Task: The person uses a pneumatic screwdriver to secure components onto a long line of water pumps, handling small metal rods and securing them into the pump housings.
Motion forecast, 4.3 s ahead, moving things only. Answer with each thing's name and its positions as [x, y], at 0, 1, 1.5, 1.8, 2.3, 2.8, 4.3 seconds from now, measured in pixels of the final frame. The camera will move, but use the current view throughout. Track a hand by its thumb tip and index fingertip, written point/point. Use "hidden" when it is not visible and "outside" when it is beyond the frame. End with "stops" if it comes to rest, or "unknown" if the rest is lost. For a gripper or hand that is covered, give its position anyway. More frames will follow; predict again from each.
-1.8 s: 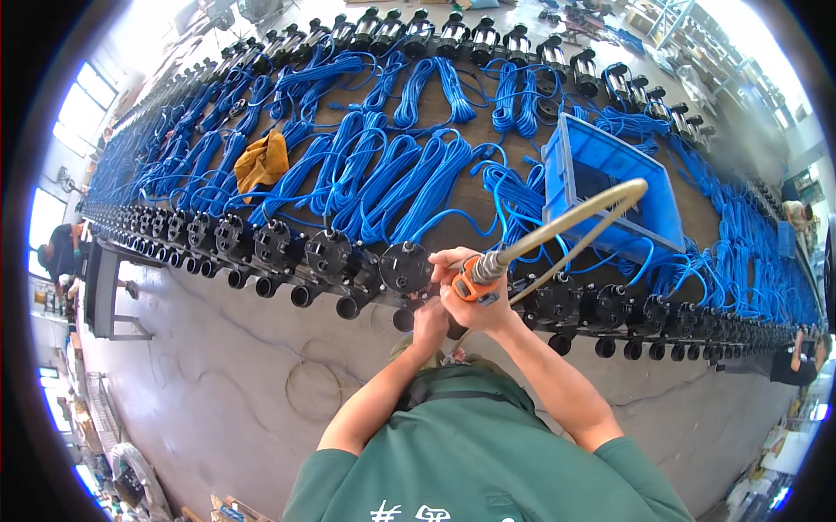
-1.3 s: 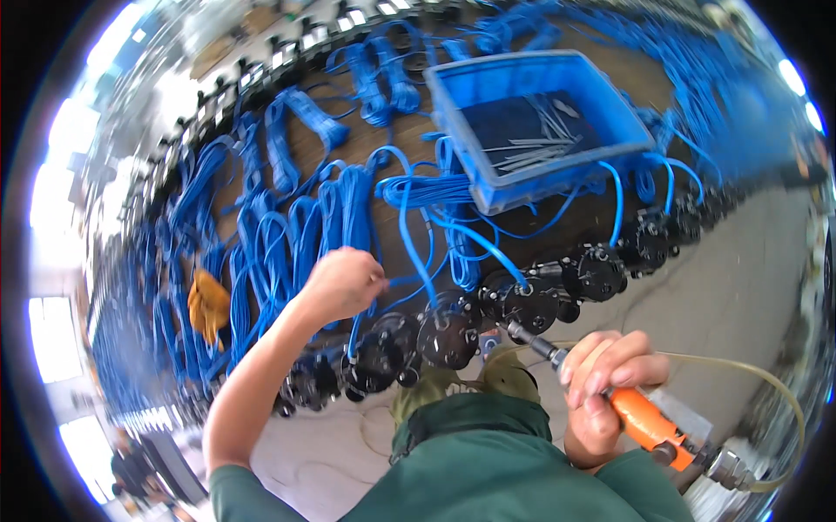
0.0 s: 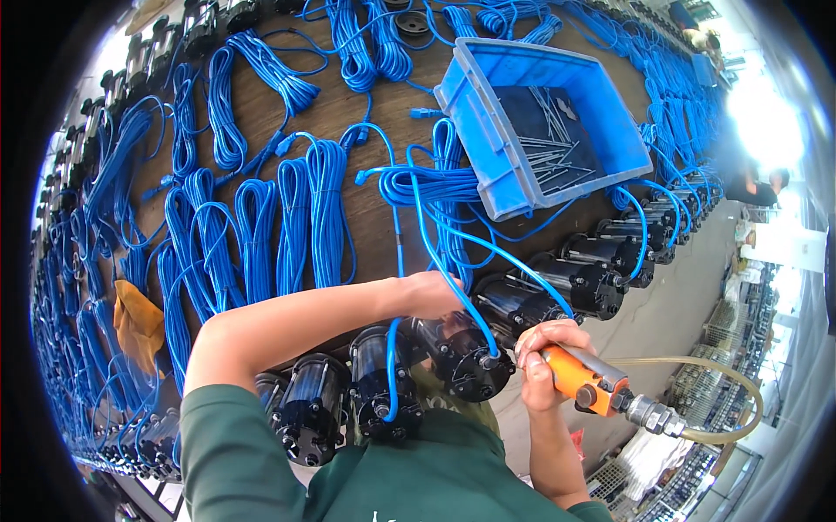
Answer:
orange pneumatic screwdriver: [575, 376] [511, 405] [606, 439] [601, 441] [580, 416] [581, 416] [585, 330]
left hand: [444, 316]/[444, 313] [419, 318]/[415, 315] [399, 476]/[398, 487] [463, 339]/[472, 334] [470, 327]/[474, 325] [468, 331]/[473, 329] [465, 336]/[415, 332]
right hand: [534, 355]/[547, 334] [464, 379]/[466, 370] [531, 437]/[538, 426] [565, 434]/[564, 430] [543, 414]/[537, 400] [549, 411]/[547, 403] [531, 359]/[532, 347]

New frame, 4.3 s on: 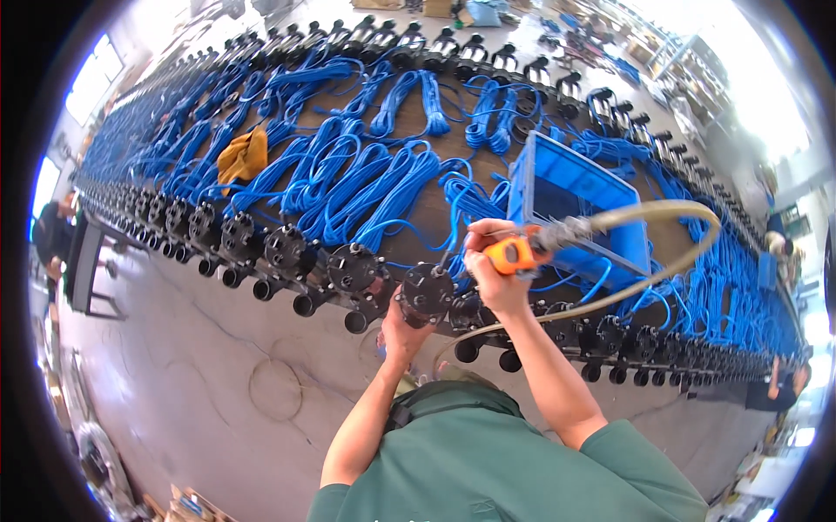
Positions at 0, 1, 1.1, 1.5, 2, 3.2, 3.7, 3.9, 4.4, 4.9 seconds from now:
orange pneumatic screwdriver: [511, 254] [501, 275] [494, 306] [491, 299] [462, 236] [528, 307] [493, 301] [483, 309] [641, 333] [615, 321]
left hand: [436, 319]/[405, 287] [432, 321]/[402, 285] [431, 322]/[402, 285] [435, 324]/[401, 282] [443, 334]/[424, 281] [457, 328]/[455, 322] [452, 333]/[450, 328] [453, 333]/[450, 330] [496, 247]/[496, 243] [478, 310]/[483, 316]
right hand: [466, 254]/[469, 233] [460, 273]/[462, 250] [451, 304]/[450, 281] [444, 304]/[438, 271] [426, 241]/[429, 220] [489, 320]/[487, 300] [467, 318]/[466, 304] [472, 323]/[462, 297] [597, 327]/[622, 302] [577, 314]/[602, 295]

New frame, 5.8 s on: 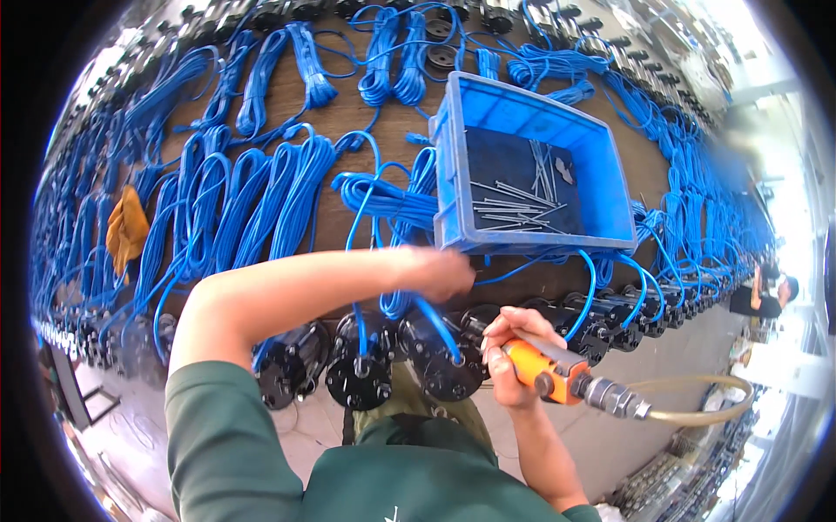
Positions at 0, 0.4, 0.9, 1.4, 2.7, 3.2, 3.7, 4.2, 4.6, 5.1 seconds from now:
orange pneumatic screwdriver: [538, 369] [583, 496] [518, 458] [487, 418] [485, 366] [477, 369] [471, 355] [455, 351] [463, 319] [486, 358]
left hand: [447, 297]/[448, 293] [414, 393]/[406, 384] [417, 350]/[411, 343] [419, 353]/[414, 345] [396, 325]/[401, 317] [407, 325]/[408, 321] [409, 322]/[409, 318] [360, 283]/[358, 281] [403, 406]/[402, 390] [443, 343]/[448, 328]
right hand: [496, 349]/[507, 312] [539, 471]/[567, 463] [472, 444]/[466, 425] [435, 411]/[425, 398] [430, 351]/[433, 333] [424, 353]/[425, 334] [417, 343]/[416, 323] [406, 350]/[398, 321] [411, 329]/[402, 302] [466, 353]/[437, 309]

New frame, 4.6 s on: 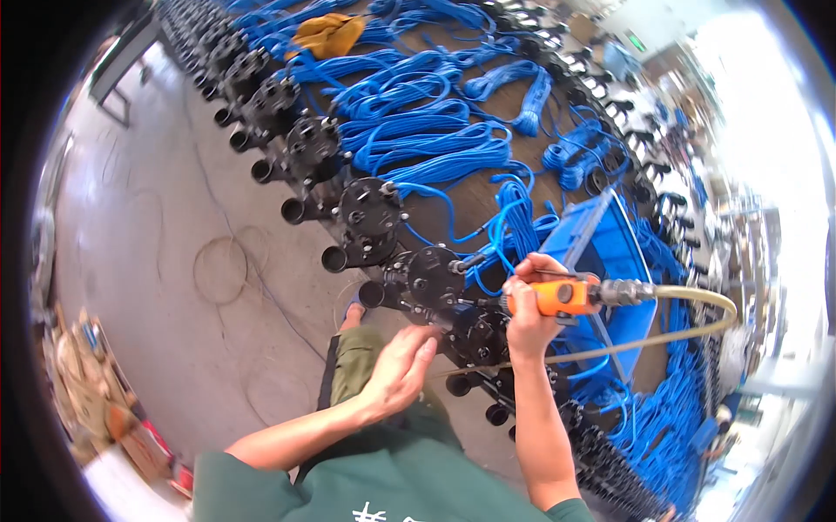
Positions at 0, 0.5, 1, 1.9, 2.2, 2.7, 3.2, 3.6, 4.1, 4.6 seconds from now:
orange pneumatic screwdriver: [559, 298] [574, 318] [605, 318] [583, 324] [584, 326] [579, 328] [612, 449] [600, 451] [571, 403] [532, 378]
left hand: [435, 338]/[441, 329] [481, 331]/[485, 328] [479, 323]/[480, 329] [479, 317]/[484, 319] [485, 321]/[490, 322] [485, 322]/[487, 322] [465, 355]/[477, 358] [466, 347]/[475, 344] [461, 346]/[468, 347] [463, 345]/[433, 297]
right hand: [518, 281]/[536, 259] [559, 310]/[566, 271] [566, 300]/[578, 274] [543, 304]/[555, 275] [544, 309]/[555, 280] [539, 305]/[549, 276] [609, 444]/[618, 405] [574, 423]/[595, 407] [526, 378]/[539, 357] [500, 370]/[509, 353]

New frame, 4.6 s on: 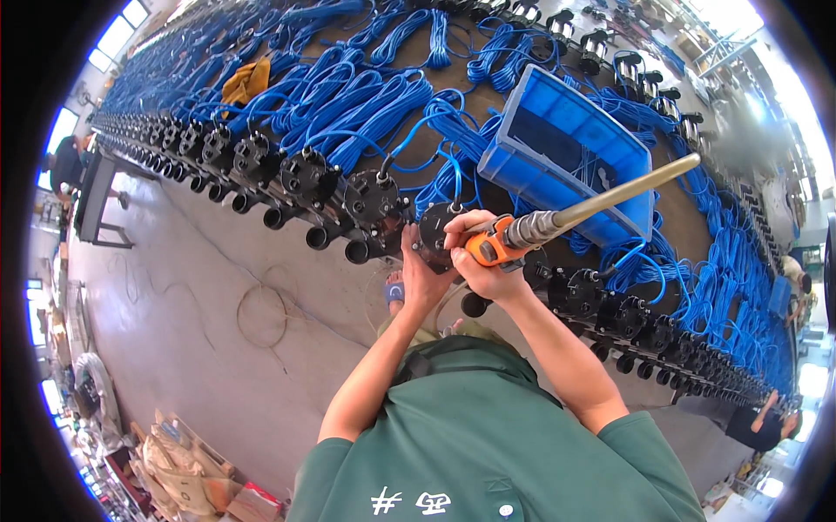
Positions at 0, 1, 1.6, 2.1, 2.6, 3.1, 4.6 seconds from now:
orange pneumatic screwdriver: [494, 245] [502, 224] [478, 191] [487, 173] [610, 309] [536, 254] [644, 288]
left hand: [457, 263]/[408, 230] [461, 269]/[417, 226] [466, 270]/[434, 233] [460, 280]/[425, 254] [473, 283]/[471, 273] [474, 283]/[472, 275] [502, 269]/[500, 266]
right hand: [456, 249]/[452, 227] [441, 223]/[442, 189] [432, 193]/[432, 158] [446, 173]/[451, 136] [554, 293]/[566, 256] [493, 263]/[493, 241] [609, 263]/[627, 252]

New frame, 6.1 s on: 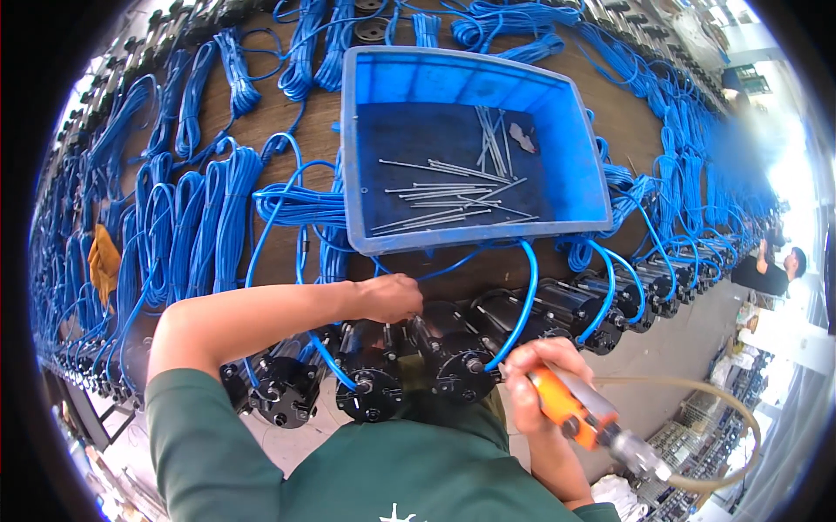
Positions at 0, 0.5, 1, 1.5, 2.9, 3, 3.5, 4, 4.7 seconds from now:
orange pneumatic screwdriver: [564, 405] [510, 441] [491, 399] [592, 465] [550, 427] [549, 427] [558, 427] [553, 431] [525, 403]
left hand: [410, 318]/[410, 315] [416, 320]/[413, 316] [407, 295]/[404, 283] [460, 359]/[472, 356] [463, 336]/[471, 336] [461, 336]/[469, 336] [460, 337]/[468, 337] [458, 339]/[468, 336] [457, 345]/[397, 347]
right hand: [518, 381]/[541, 351] [456, 402]/[468, 392] [440, 376]/[438, 364] [555, 452]/[559, 447] [506, 419]/[503, 413] [506, 418]/[500, 411] [519, 419]/[511, 407] [510, 426]/[510, 413] [481, 414]/[469, 412]

